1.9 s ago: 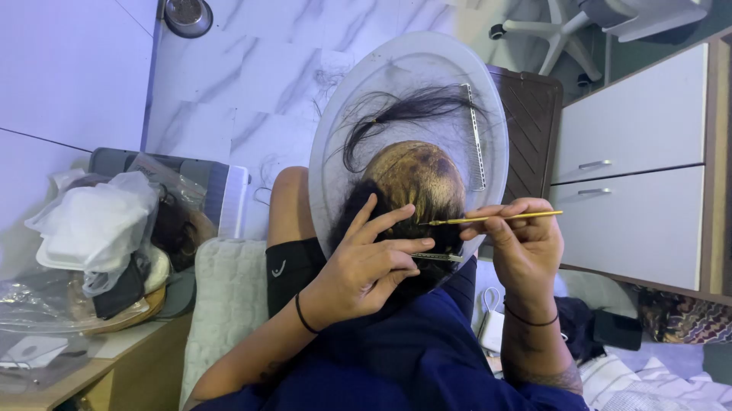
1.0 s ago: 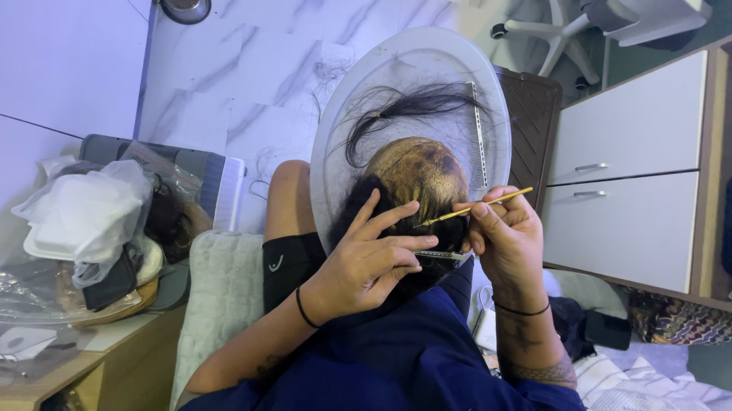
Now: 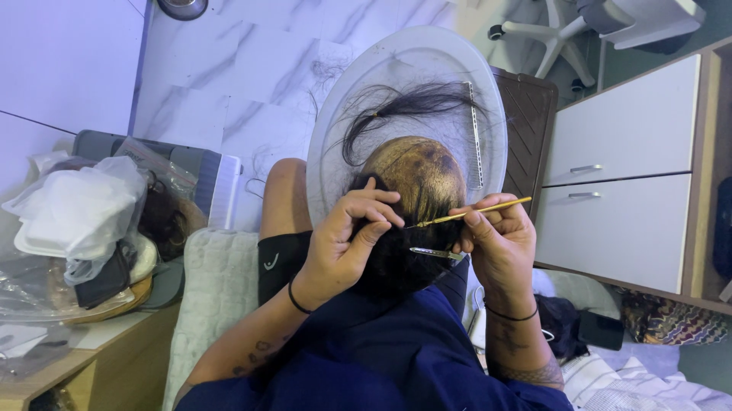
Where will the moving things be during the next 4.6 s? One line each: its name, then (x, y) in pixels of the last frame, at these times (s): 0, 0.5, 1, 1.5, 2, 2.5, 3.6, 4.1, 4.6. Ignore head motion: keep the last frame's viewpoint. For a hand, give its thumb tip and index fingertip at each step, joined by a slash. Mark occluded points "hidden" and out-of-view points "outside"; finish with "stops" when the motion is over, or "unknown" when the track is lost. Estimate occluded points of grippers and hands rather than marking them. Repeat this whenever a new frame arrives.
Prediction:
gold wig ventilating needle: (472, 212) (481, 212) (484, 224) (491, 223) (493, 215) (486, 171) (487, 221) (490, 221) (476, 208)
left hand: (387, 220)/(386, 224) (399, 219)/(397, 221) (398, 216)/(396, 221) (399, 221)/(394, 224) (399, 221)/(396, 223) (401, 221)/(394, 222) (421, 263)/(416, 262) stops
right hand: (472, 214)/(483, 205) (482, 212)/(497, 205) (485, 221)/(499, 219) (488, 223)/(504, 219) (485, 217)/(507, 213) (478, 174)/(496, 169) (484, 222)/(499, 216) (489, 222)/(507, 217) (478, 207)/(489, 201)

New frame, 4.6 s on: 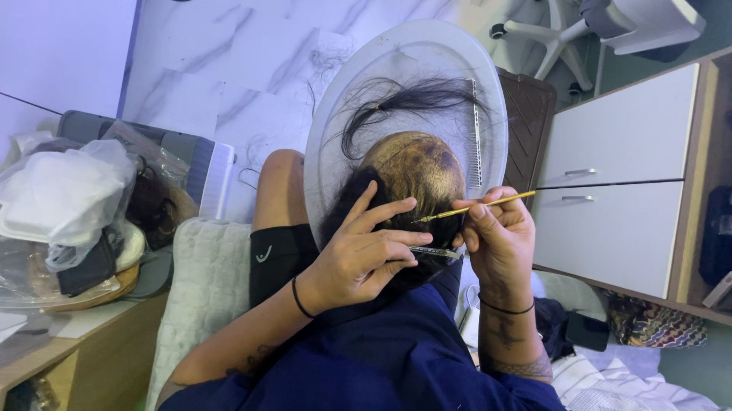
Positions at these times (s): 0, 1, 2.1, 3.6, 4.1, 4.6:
gold wig ventilating needle: (477, 207) (476, 210) (489, 221) (493, 221) (489, 217) (477, 209)
left hand: (421, 262)/(416, 261) (399, 219)/(396, 221) (405, 213)/(402, 213) (430, 267)/(425, 262) (430, 268)/(423, 264) (409, 252)/(405, 251)
right hand: (479, 206)/(490, 200) (471, 211)/(482, 205) (488, 218)/(500, 216) (485, 223)/(499, 217) (483, 218)/(497, 214) (469, 213)/(484, 203)

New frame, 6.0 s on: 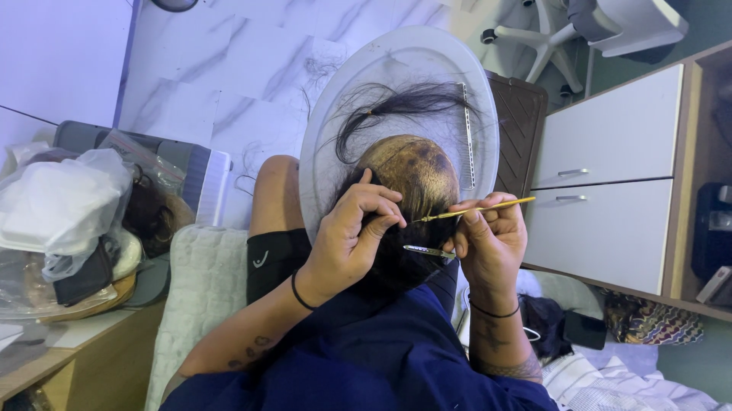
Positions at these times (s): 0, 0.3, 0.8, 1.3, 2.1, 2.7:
gold wig ventilating needle: (477, 209) (480, 208) (482, 221) (491, 164) (571, 206) (481, 310)
left hand: (396, 213)/(393, 217) (397, 214)/(394, 216) (395, 213)/(392, 215) (400, 214)/(396, 216) (401, 273)/(395, 268) (410, 338)/(409, 337)
right hand: (472, 210)/(489, 205) (475, 210)/(493, 205) (476, 218)/(494, 216) (480, 164)/(496, 161) (564, 205)/(528, 202) (458, 356)/(425, 300)

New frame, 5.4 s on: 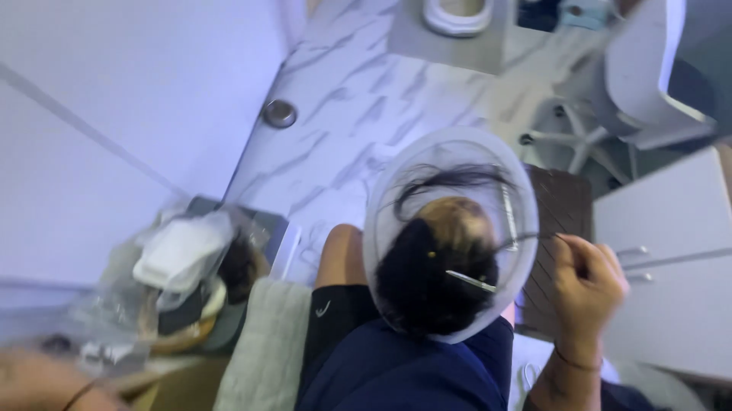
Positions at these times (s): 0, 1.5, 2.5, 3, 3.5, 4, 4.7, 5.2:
gold wig ventilating needle: (538, 236) (478, 198) stops
clear Starbucks cup with dome lid and straw: hidden (366, 330) (395, 336) (400, 334) (399, 333) (389, 319) stops
right hand: (562, 242)/(561, 241) (473, 193)/(474, 191) stops

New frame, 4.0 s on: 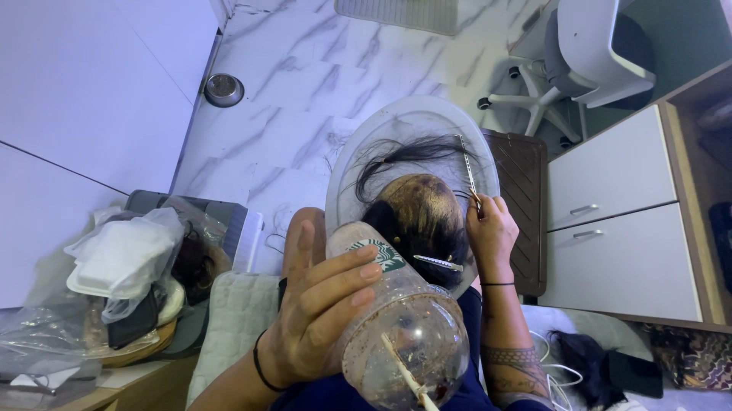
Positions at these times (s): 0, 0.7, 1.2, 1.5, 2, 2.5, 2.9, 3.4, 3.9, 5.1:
left hand: (372, 313)/(367, 296) (369, 304)/(369, 294) (386, 315)/(371, 297) (393, 319)/(371, 297) (378, 312)/(370, 300) (371, 305)/(371, 300) (381, 320)/(370, 303) (378, 322)/(372, 308) (366, 321)/(368, 315) (363, 324)/(365, 317)

